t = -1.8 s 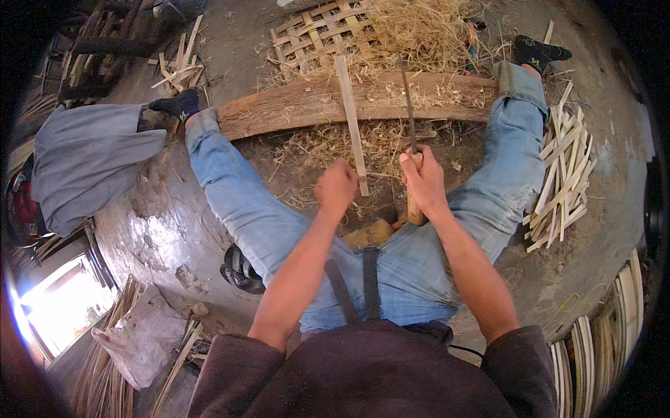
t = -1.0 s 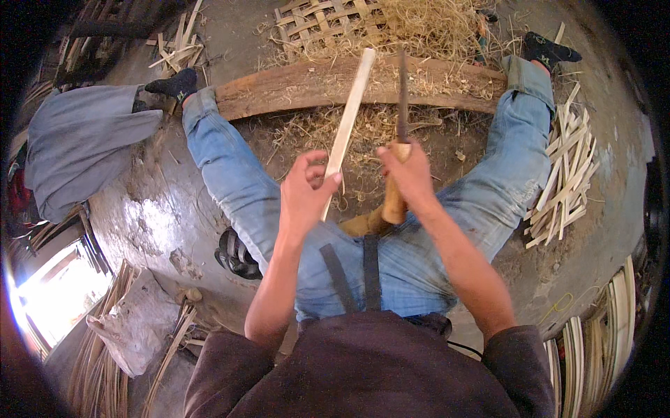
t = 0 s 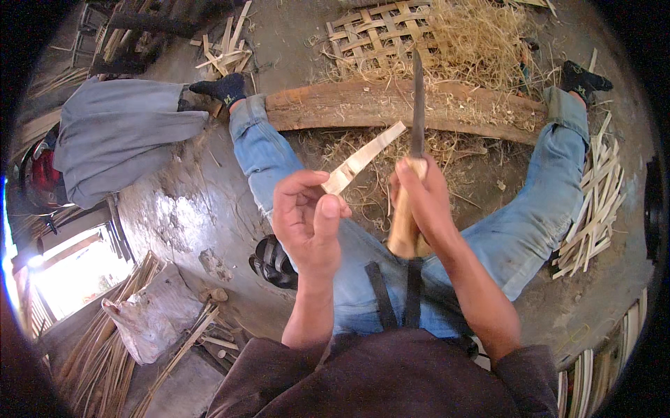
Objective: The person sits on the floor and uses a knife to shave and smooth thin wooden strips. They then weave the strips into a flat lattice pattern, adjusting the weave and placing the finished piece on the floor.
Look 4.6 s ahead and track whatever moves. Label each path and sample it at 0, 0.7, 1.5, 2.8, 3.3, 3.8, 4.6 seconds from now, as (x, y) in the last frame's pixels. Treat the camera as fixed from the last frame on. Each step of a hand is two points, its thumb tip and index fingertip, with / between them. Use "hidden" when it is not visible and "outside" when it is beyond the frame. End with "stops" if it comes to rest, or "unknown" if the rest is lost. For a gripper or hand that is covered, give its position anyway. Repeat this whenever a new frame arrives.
thin pale wooden strip: (359, 161) (372, 151) (376, 153) (377, 157) (377, 159) (378, 163) (381, 163)
large knife with wooden handle: (417, 141) (354, 202) (362, 180) (360, 205) (358, 211) (364, 213) (373, 199)
left hand: (332, 200)/(317, 177) (318, 189)/(301, 179) (331, 190)/(313, 175) (335, 196)/(309, 176) (332, 200)/(301, 182) (343, 200)/(307, 175) (346, 193)/(306, 162)
right hand: (396, 170)/(400, 167) (379, 260)/(392, 230) (388, 242)/(399, 219) (398, 259)/(403, 232) (399, 271)/(405, 242) (410, 262)/(417, 235) (415, 257)/(422, 231)

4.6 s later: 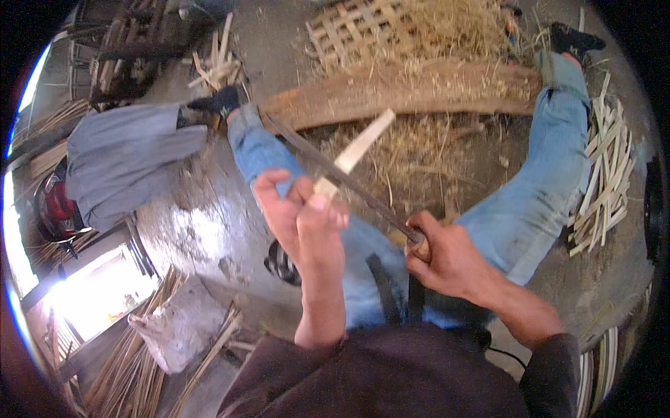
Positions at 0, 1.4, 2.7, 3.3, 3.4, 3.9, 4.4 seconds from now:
thin pale wooden strip: (353, 154) (345, 155) (330, 121) (301, 118) (301, 116) (310, 108) (312, 109)
large knife with wooden handle: (361, 191) (350, 196) (372, 149) (360, 145) (358, 141) (318, 163) (342, 151)
left hand: (314, 190)/(278, 164) (307, 198)/(275, 176) (276, 179)/(288, 176) (248, 164)/(249, 149) (243, 171)/(240, 155) (261, 166)/(254, 169) (262, 172)/(257, 178)
right hand: (411, 246)/(416, 219) (382, 240)/(392, 208) (384, 198)/(396, 174) (380, 197)/(390, 171) (382, 192)/(390, 169) (356, 198)/(364, 176) (378, 174)/(389, 161)

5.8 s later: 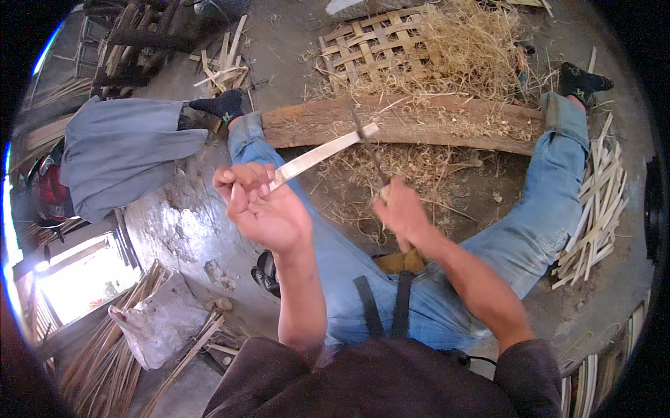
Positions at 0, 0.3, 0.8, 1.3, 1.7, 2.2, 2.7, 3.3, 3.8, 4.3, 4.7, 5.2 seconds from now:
thin pale wooden strip: (314, 157) (315, 152) (307, 152) (308, 152) (313, 151) (323, 152) (344, 146) (317, 156) (308, 153) (306, 149) (312, 159) (290, 149)
large knife with wooden handle: (374, 162) (321, 182) (343, 165) (377, 150) (378, 166) (364, 157) (365, 153) (394, 145) (375, 146) (315, 185) (370, 168) (373, 156)
left hand: (236, 190)/(231, 179) (238, 191)/(227, 182) (231, 189)/(221, 184) (231, 193)/(224, 185) (218, 204)/(209, 190) (208, 191)/(216, 173) (229, 169)/(235, 150) (240, 188)/(257, 173) (223, 188)/(238, 169) (220, 183)/(211, 163) (234, 195)/(232, 180) (229, 186)/(210, 155)
right hand: (378, 201)/(389, 186) (340, 225)/(350, 204) (365, 204)/(374, 194) (388, 186)/(396, 176) (383, 189)/(389, 186) (376, 187)/(382, 177) (374, 192)/(383, 179) (390, 178)/(402, 171) (374, 186)/(386, 178) (352, 219)/(363, 204) (391, 203)/(399, 188) (385, 190)/(397, 179)

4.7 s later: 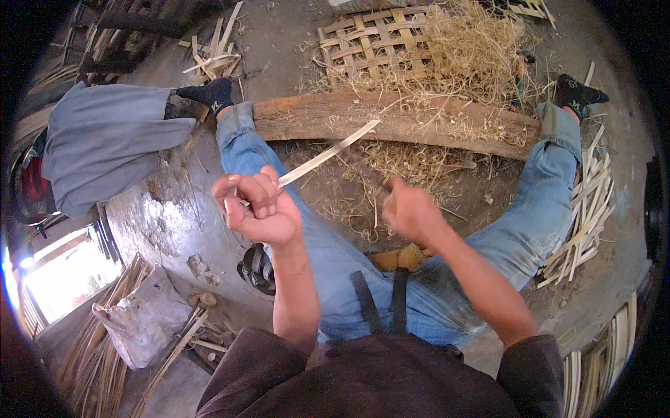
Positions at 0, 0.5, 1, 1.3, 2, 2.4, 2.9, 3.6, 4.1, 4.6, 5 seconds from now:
thin pale wooden strip: (317, 161) (294, 150) (321, 165) (312, 148) (318, 149) (319, 152) (324, 151) (330, 155) (310, 156) (317, 147) (313, 145)
large knife with wooden handle: (366, 169) (369, 157) (363, 149) (358, 153) (345, 157) (323, 186) (364, 159) (381, 149) (385, 148) (324, 178) (372, 153)
left hand: (232, 198)/(231, 182) (226, 188)/(205, 153) (278, 156)/(257, 161) (245, 164)/(231, 179) (207, 212)/(242, 181) (219, 240)/(253, 202) (232, 246)/(258, 207) (238, 242)/(264, 209) (187, 263)/(220, 225) (188, 188)/(220, 181) (191, 172)/(213, 180)
right hand: (387, 206)/(395, 191) (381, 191)/(392, 181) (372, 188)/(384, 177) (364, 195)/(379, 185) (355, 197)/(369, 187) (346, 226)/(354, 207) (371, 194)/(378, 182) (391, 182)/(398, 174) (395, 181)/(405, 172) (354, 207)/(367, 198) (377, 187)/(385, 180)

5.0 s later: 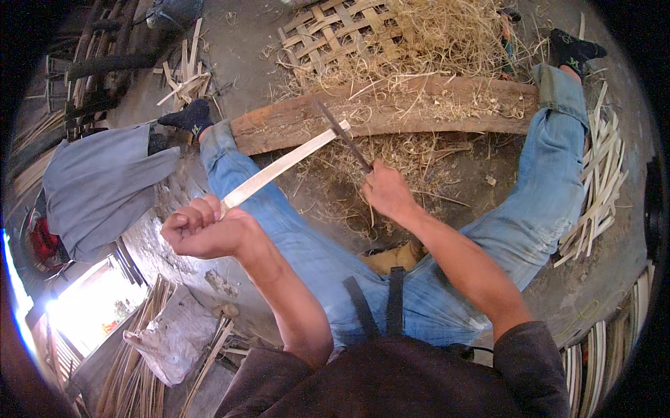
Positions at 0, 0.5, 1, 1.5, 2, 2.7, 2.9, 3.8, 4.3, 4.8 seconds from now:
thin pale wooden strip: (275, 168) (261, 176) (368, 174) (383, 205) (362, 196) (232, 202) (217, 205) (225, 167) (236, 173) (239, 184)
large knife with wooden handle: (355, 150) (363, 146) (416, 121) (426, 150) (408, 158) (371, 165) (399, 148) (399, 162) (384, 154) (287, 182)
left hand: (165, 224)/(186, 226) (149, 240)/(169, 244) (220, 227)/(233, 232) (263, 188)/(269, 195) (267, 160)/(269, 156) (144, 256)/(143, 243) (140, 254)/(133, 240) (155, 187)/(150, 169) (170, 197)/(169, 196) (182, 222)/(185, 219)
right hand: (365, 185)/(374, 176) (377, 181)/(388, 170) (377, 150)/(386, 139) (392, 215)/(393, 180) (359, 224)/(371, 193) (369, 195)/(381, 173) (432, 174)/(435, 160) (409, 178)/(420, 176) (382, 198)/(395, 181) (303, 221)/(312, 201)

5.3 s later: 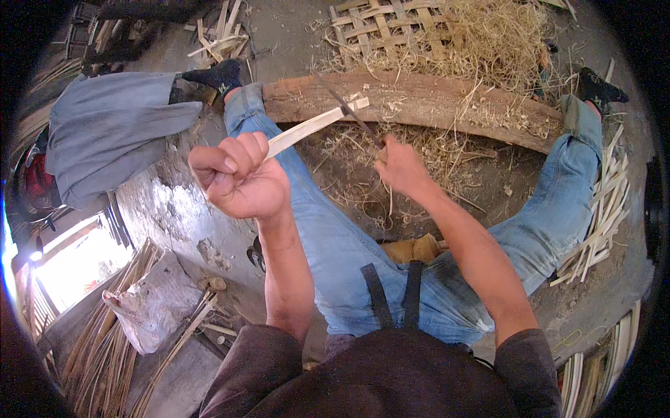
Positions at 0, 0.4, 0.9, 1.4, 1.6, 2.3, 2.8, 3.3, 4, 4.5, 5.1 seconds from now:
thin pale wooden strip: (304, 130) (293, 136) (285, 147) (283, 141) (285, 140) (291, 144) (302, 133) (305, 126) (297, 131) (296, 131) (289, 121)
large knife with wooden handle: (362, 125) (357, 138) (360, 145) (341, 162) (290, 183) (296, 161) (323, 132) (359, 131) (359, 136) (297, 163) (291, 157)
left hand: (221, 171)/(222, 170) (211, 174)/(212, 172) (214, 170)/(210, 165) (203, 172)/(209, 164) (208, 167)/(211, 166) (218, 157)/(219, 163) (224, 129)/(227, 137) (221, 124)/(223, 132) (218, 124)/(223, 129) (222, 147)/(232, 145) (219, 130)/(222, 127)
right hand: (375, 165)/(383, 153) (369, 170)/(378, 157) (380, 183)/(391, 171) (347, 211)/(363, 194) (308, 231)/(325, 210) (312, 210)/(325, 191) (335, 185)/(347, 171) (364, 171)/(373, 158) (382, 165)/(392, 155) (334, 205)/(349, 193) (328, 209)/(340, 185)

